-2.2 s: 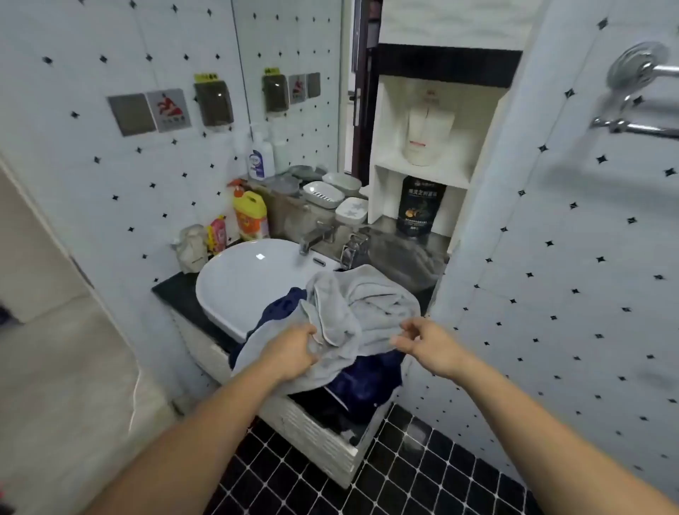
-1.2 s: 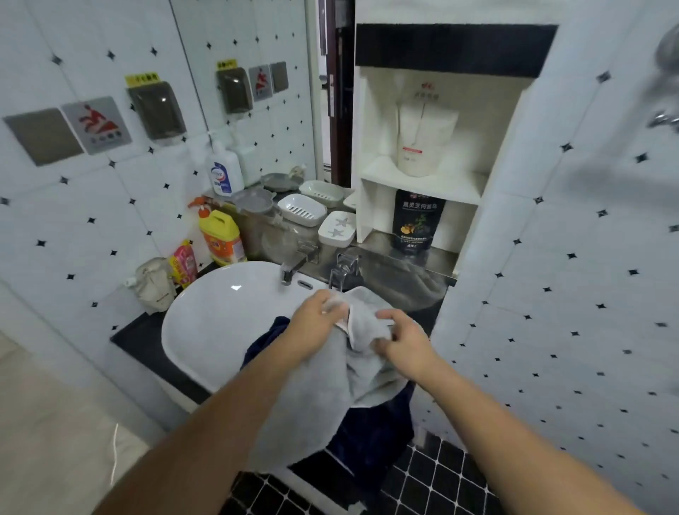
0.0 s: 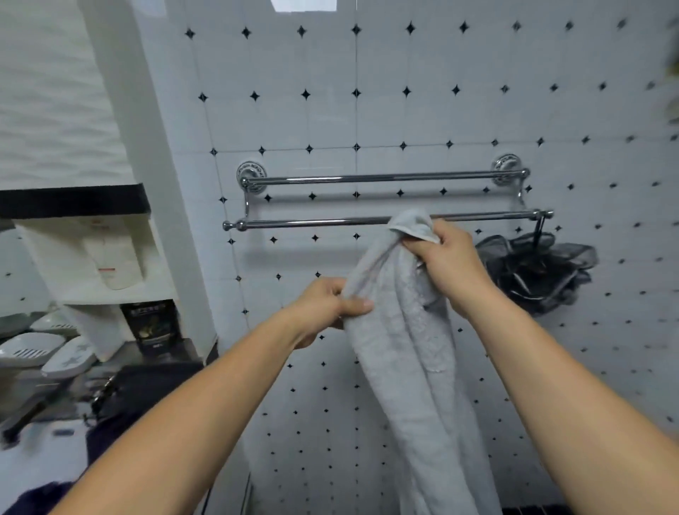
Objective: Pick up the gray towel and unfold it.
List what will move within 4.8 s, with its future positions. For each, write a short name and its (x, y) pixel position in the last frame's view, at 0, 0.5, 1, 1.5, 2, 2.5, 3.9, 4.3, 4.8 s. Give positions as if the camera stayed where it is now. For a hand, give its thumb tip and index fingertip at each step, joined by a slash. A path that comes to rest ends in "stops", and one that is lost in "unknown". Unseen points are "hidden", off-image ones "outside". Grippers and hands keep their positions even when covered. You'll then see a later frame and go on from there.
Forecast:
gray towel: (419, 366) (386, 354) (396, 324) (361, 356) (407, 339) (421, 346) (353, 372) (362, 376) (349, 387)
left hand: (371, 308)/(372, 301) (388, 251)/(403, 241) (343, 317)/(336, 324) (377, 274)/(370, 252) (359, 344)/(352, 317) (331, 306)/(341, 308) (358, 262)/(358, 273) (354, 267)/(354, 264) (324, 254)/(327, 252)
right hand: (406, 237)/(407, 241) (391, 266)/(390, 250) (425, 209)/(426, 198) (379, 269)/(378, 261) (405, 222)/(411, 214) (452, 229)/(456, 225) (353, 266)/(371, 276) (363, 262)/(378, 272) (383, 405)/(388, 400)

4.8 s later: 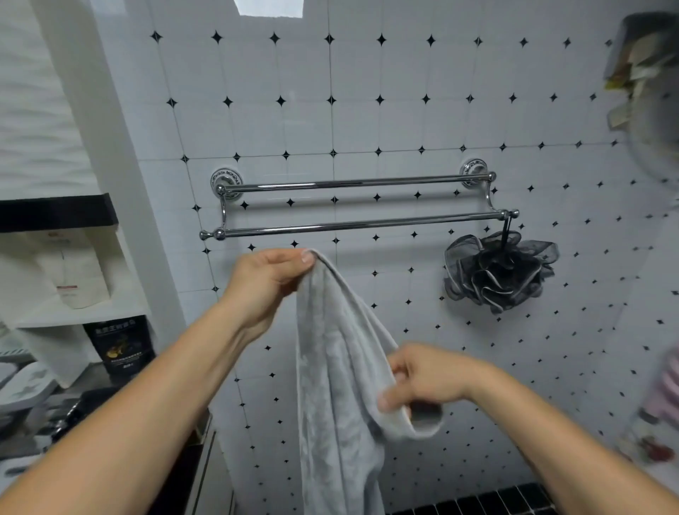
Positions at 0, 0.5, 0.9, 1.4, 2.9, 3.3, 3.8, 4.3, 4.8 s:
gray towel: (345, 393) (342, 395) (317, 398) (312, 397) (315, 399) (305, 403) (312, 415) (339, 407) (360, 399)
left hand: (312, 261)/(315, 259) (255, 307)/(257, 301) (221, 303)/(222, 301) (234, 306)/(237, 303) (225, 339)/(227, 318) (226, 349)/(230, 341) (227, 356)/(219, 353) (250, 343)/(242, 345) (256, 332)/(256, 332)
right hand: (378, 408)/(382, 402) (459, 320)/(472, 323) (429, 344)/(441, 344) (435, 322)/(452, 325) (429, 322)/(429, 309) (427, 320)/(428, 308) (430, 341)/(425, 328) (441, 330)/(450, 328) (430, 310)/(443, 307)

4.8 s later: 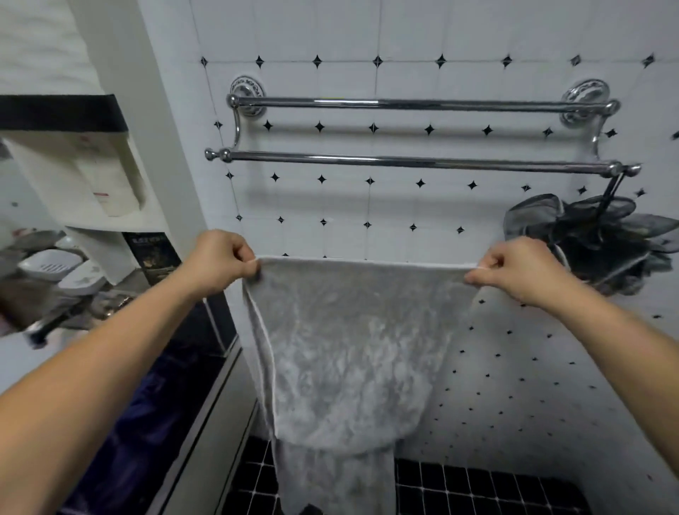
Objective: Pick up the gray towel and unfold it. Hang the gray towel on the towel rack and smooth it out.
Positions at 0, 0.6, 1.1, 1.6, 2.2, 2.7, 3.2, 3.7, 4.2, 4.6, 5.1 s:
gray towel: (345, 366) (326, 289) (362, 203) (372, 159) (369, 160) (367, 157) (367, 163) (364, 201) (361, 220) (354, 218) (357, 213)
left hand: (253, 270)/(249, 270) (242, 225)/(245, 232) (276, 130)/(278, 136) (281, 108)/(277, 84) (290, 102)/(272, 90) (282, 91)/(293, 122) (290, 107)/(293, 132) (302, 224)/(303, 244) (295, 292)/(294, 310) (283, 252)/(286, 245) (284, 217)/(283, 205)
right hand: (458, 284)/(476, 284) (430, 250)/(427, 251) (463, 137)/(464, 139) (487, 78)/(489, 70) (473, 96)/(489, 97) (480, 95)/(463, 128) (467, 134)/(454, 142) (449, 225)/(439, 239) (427, 302)/(420, 320) (425, 249)/(430, 243) (432, 240)/(432, 242)

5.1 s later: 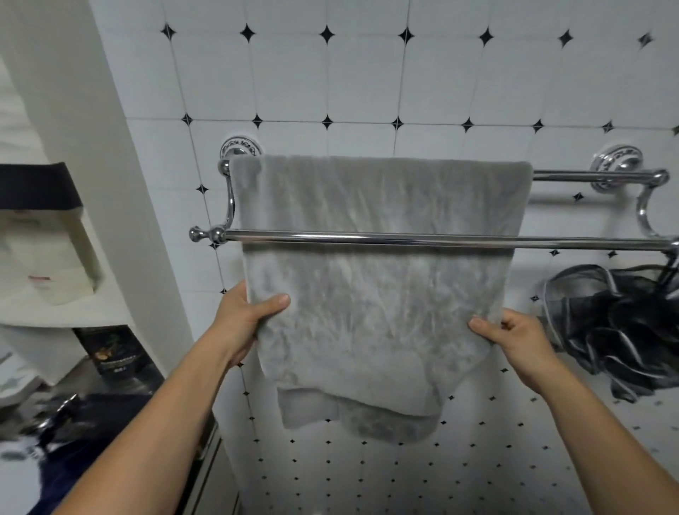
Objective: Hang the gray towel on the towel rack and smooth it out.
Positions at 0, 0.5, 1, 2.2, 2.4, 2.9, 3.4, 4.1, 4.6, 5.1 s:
gray towel: (377, 292) (381, 305) (381, 293) (415, 287) (410, 281) (403, 292) (399, 284) (403, 290) (394, 313) (396, 301)
left hand: (289, 301)/(284, 283) (277, 304)/(290, 302) (222, 187)/(222, 214) (306, 187)/(307, 179) (289, 178)/(288, 172) (314, 186)/(294, 186) (282, 164)/(271, 161) (276, 166)/(266, 166) (275, 150)/(264, 178) (279, 184)/(250, 155)
right hand: (469, 321)/(467, 322) (460, 365)/(483, 378) (491, 159)/(492, 148) (479, 162)/(482, 163) (505, 149)/(505, 149) (528, 177)/(555, 175) (589, 171)/(589, 173) (592, 176)/(592, 162) (546, 202)/(559, 189) (541, 206)/(572, 190)

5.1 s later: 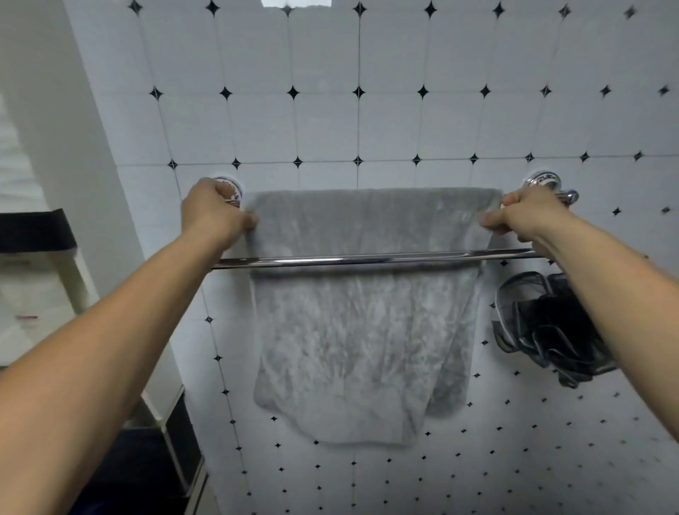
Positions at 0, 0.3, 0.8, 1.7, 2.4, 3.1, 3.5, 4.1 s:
gray towel: (366, 313) (366, 308) (378, 312) (361, 298) (369, 306) (360, 307) (359, 306) (371, 303)
left hand: (257, 217)/(231, 194) (258, 202)/(241, 200) (268, 251)/(250, 237) (251, 199)/(254, 202) (257, 196)/(247, 205) (265, 207)/(260, 195) (260, 203)/(257, 198) (257, 286)/(257, 290)
right hand: (479, 225)/(499, 211) (492, 203)/(504, 188) (473, 178)/(493, 163) (274, 198)/(272, 200) (401, 202)/(404, 199) (484, 205)/(485, 204) (473, 206)/(477, 199) (474, 283)/(489, 312)

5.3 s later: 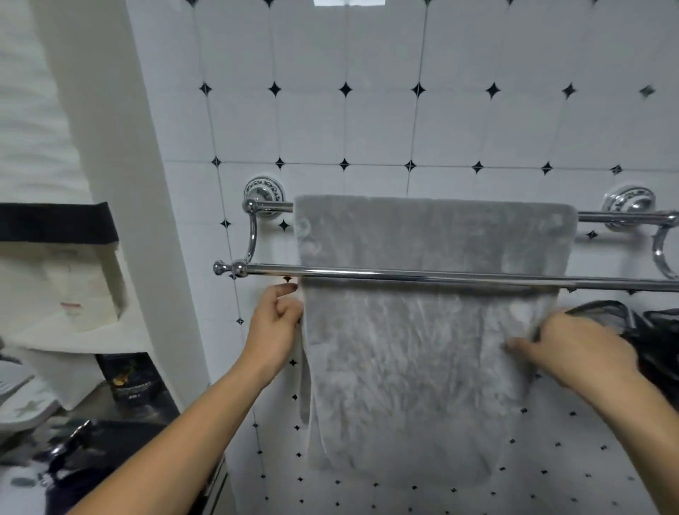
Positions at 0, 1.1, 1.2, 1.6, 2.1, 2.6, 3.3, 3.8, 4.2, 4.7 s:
gray towel: (422, 334) (422, 311) (418, 310) (399, 317) (404, 344) (422, 404) (429, 424) (410, 380) (415, 385) (411, 379)
left hand: (296, 305)/(298, 291) (319, 457)/(322, 468) (333, 476)/(320, 475) (319, 456)/(329, 458) (299, 484)/(297, 489) outside outside outside outside outside
right hand: (506, 333)/(543, 354) (320, 474)/(314, 484) (331, 491)/(321, 487) outside/(471, 490) outside outside outside (312, 457)/(267, 442) (292, 394)/(277, 393) (323, 232)/(293, 229)

